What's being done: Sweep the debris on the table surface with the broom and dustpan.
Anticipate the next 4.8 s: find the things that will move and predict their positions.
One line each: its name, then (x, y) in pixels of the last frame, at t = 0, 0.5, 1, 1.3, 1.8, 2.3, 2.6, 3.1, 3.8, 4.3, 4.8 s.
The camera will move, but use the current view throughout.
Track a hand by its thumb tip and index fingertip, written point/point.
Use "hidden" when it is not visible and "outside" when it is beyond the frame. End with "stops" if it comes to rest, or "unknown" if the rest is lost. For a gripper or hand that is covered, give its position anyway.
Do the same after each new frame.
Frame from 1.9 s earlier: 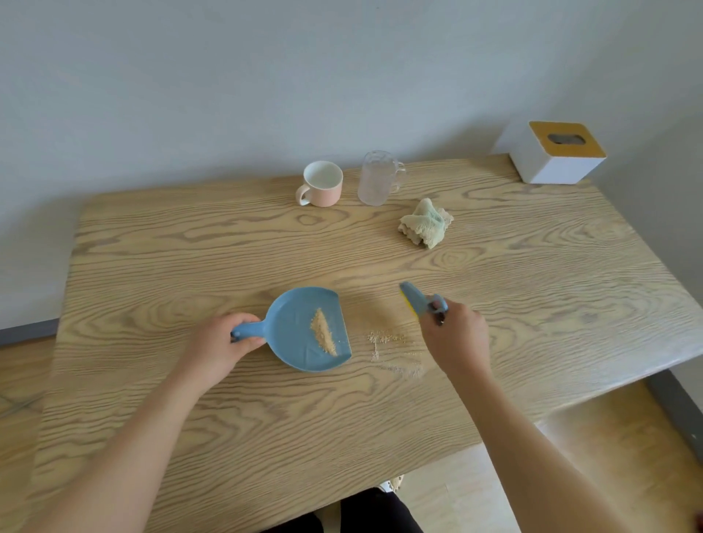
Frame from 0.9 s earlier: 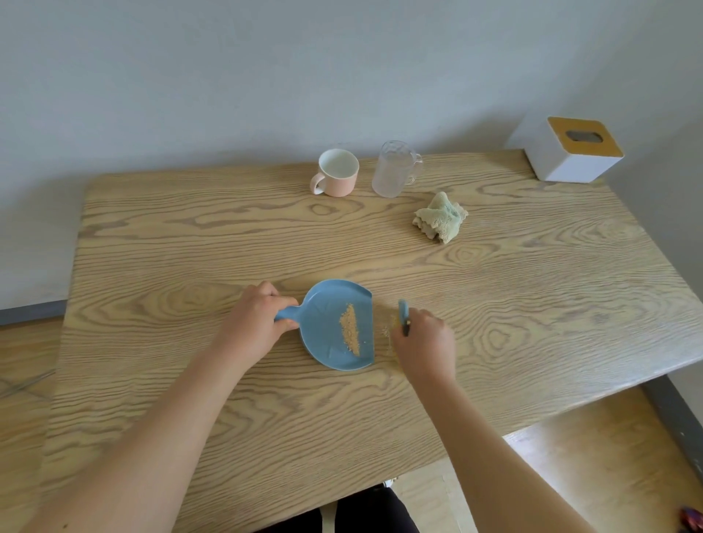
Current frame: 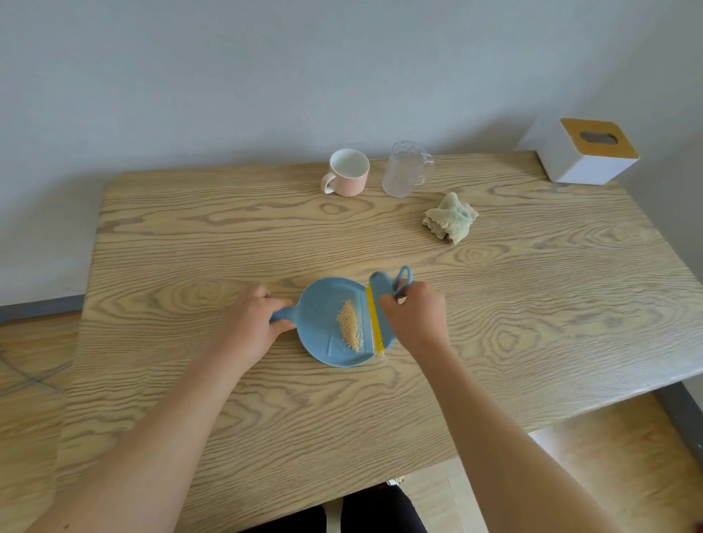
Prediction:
blue dustpan: (331, 321) (328, 319) (282, 287) (299, 283) (295, 292) (275, 294) (295, 306) (316, 336) (330, 328) (315, 331) (311, 333)
small blue hand broom with yellow bristles: (381, 310) (375, 302) (376, 290) (384, 341) (387, 334) (369, 338) (405, 325) (386, 302) (399, 327) (391, 316) (355, 328)
pile of beige crumbs: (349, 325) (349, 323) (303, 279) (319, 276) (316, 281) (296, 283) (316, 296) (335, 333) (347, 332) (334, 334) (331, 336)
left hand: (293, 318)/(294, 297) (291, 321)/(289, 303) (247, 317)/(236, 302) (267, 316)/(256, 304) (269, 327)/(254, 317) (250, 337)/(232, 327) (265, 343)/(250, 329) (277, 356)/(272, 337) (291, 325)/(291, 307) (276, 332)/(277, 317) (272, 333)/(270, 313)
right hand: (392, 298)/(397, 311) (383, 297)/(391, 314) (391, 296)/(376, 286) (404, 344)/(382, 338) (406, 339)/(383, 340) (379, 328)/(396, 337) (414, 309)/(427, 322) (406, 310)/(387, 302) (399, 317)/(407, 334) (391, 308)/(399, 327) (364, 314)/(376, 332)

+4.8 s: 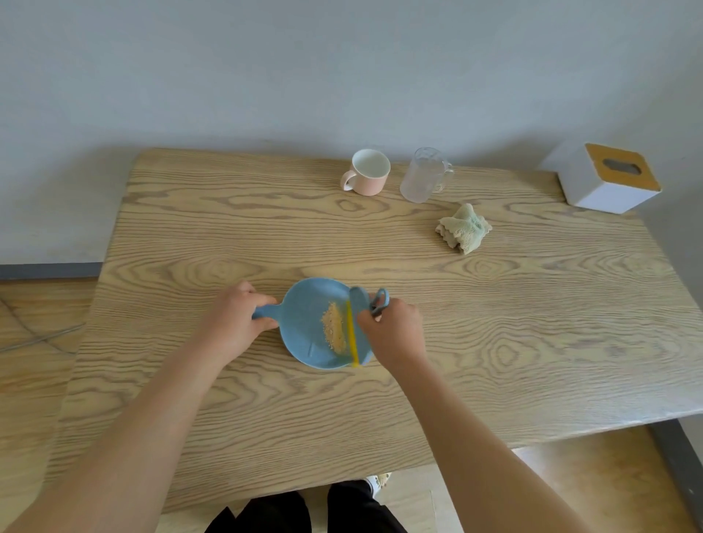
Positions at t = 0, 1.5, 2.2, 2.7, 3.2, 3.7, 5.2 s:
blue dustpan: (315, 322) (274, 272) (280, 288) (295, 335) (287, 330) (282, 330) (306, 322)
small blue hand broom with yellow bristles: (359, 322) (357, 318) (384, 300) (416, 299) (391, 308) (367, 300) (405, 304)
pile of beige crumbs: (334, 327) (298, 267) (303, 284) (315, 338) (307, 335) (302, 334) (325, 326)
left hand: (278, 318)/(278, 298) (238, 300)/(229, 285) (244, 313)/(237, 297) (250, 340)/(256, 324) (243, 332)/(248, 313) (238, 329)/(240, 311) (265, 328)/(264, 309)
right hand: (369, 310)/(379, 329) (373, 312)/(375, 321) (394, 312)/(381, 301) (422, 297)/(430, 316) (397, 294)/(403, 312) (374, 296)/(379, 312) (407, 301)/(411, 320)

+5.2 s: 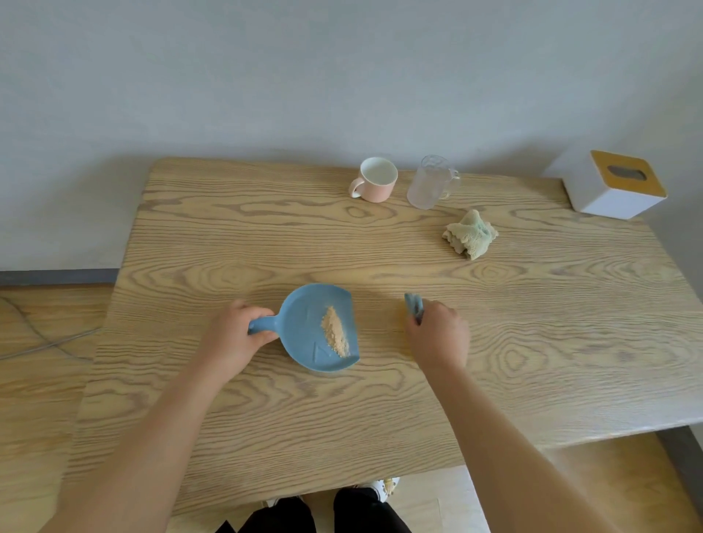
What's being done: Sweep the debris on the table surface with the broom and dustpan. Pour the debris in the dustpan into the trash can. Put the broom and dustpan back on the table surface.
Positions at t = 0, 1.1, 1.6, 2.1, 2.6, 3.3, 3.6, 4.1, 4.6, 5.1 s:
blue dustpan: (316, 326) (661, 356) outside outside outside (691, 378) (692, 371) (695, 370) outside outside
small blue hand broom with yellow bristles: (414, 309) outside outside outside outside outside outside outside outside outside
pile of beige crumbs: (335, 331) (664, 355) outside outside outside (678, 377) (678, 370) hidden hidden hidden
left hand: (276, 332)/(276, 313) (589, 363)/(594, 348) outside outside outside (670, 390)/(665, 383) (679, 382)/(674, 382) (683, 377)/(668, 373) (692, 377)/(677, 370) outside
right hand: (416, 306)/(421, 324) outside outside outside outside outside outside/(699, 384) outside/(700, 382) outside outside

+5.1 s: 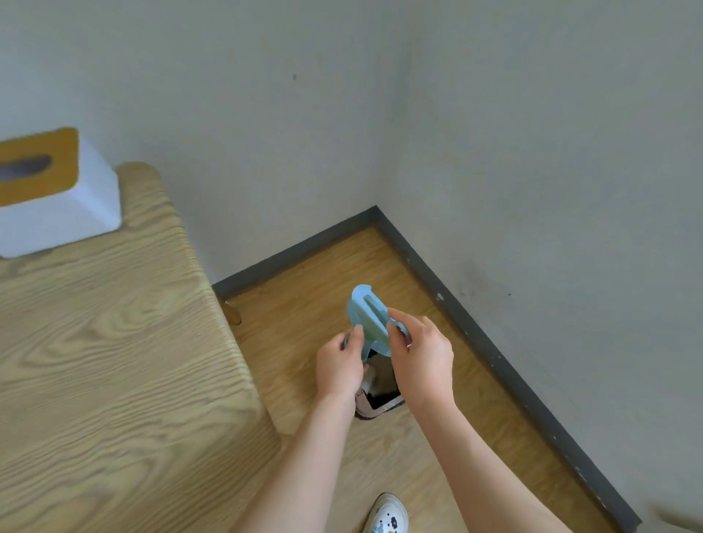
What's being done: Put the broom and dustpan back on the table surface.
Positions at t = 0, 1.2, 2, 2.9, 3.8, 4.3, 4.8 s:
blue dustpan: (366, 319) outside outside outside outside stops
small blue hand broom with yellow bristles: (378, 313) outside outside outside outside stops
right hand: (396, 324)/(389, 309) outside unknown

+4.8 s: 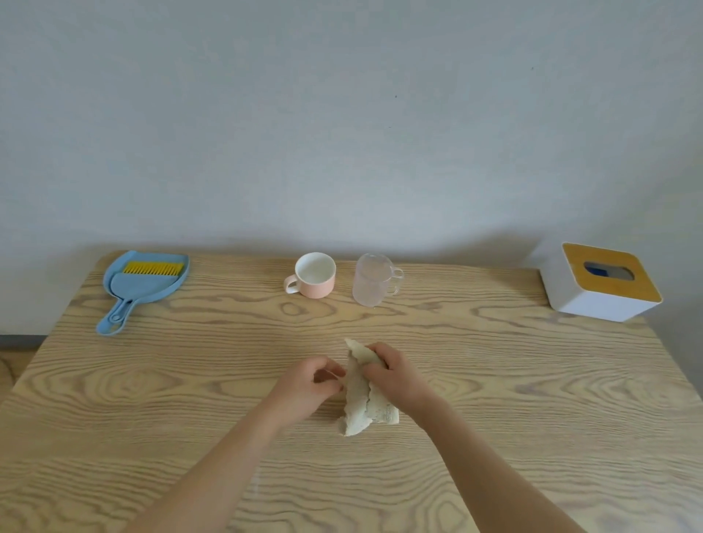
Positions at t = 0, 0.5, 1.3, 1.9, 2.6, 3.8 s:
pale green cleaning cloth: (365, 390) (367, 386) (322, 382) (294, 410) (274, 433) (230, 299)
left hand: (343, 384)/(347, 372) (345, 372)/(348, 375) (307, 362)/(309, 332) (256, 440)/(281, 398) (241, 400)/(232, 372) (179, 286)/(185, 275)
right hand: (365, 366)/(355, 360) (392, 374)/(394, 346) (363, 338)/(350, 333) (317, 402)/(301, 401) (297, 421)/(271, 401) (230, 316)/(235, 303)

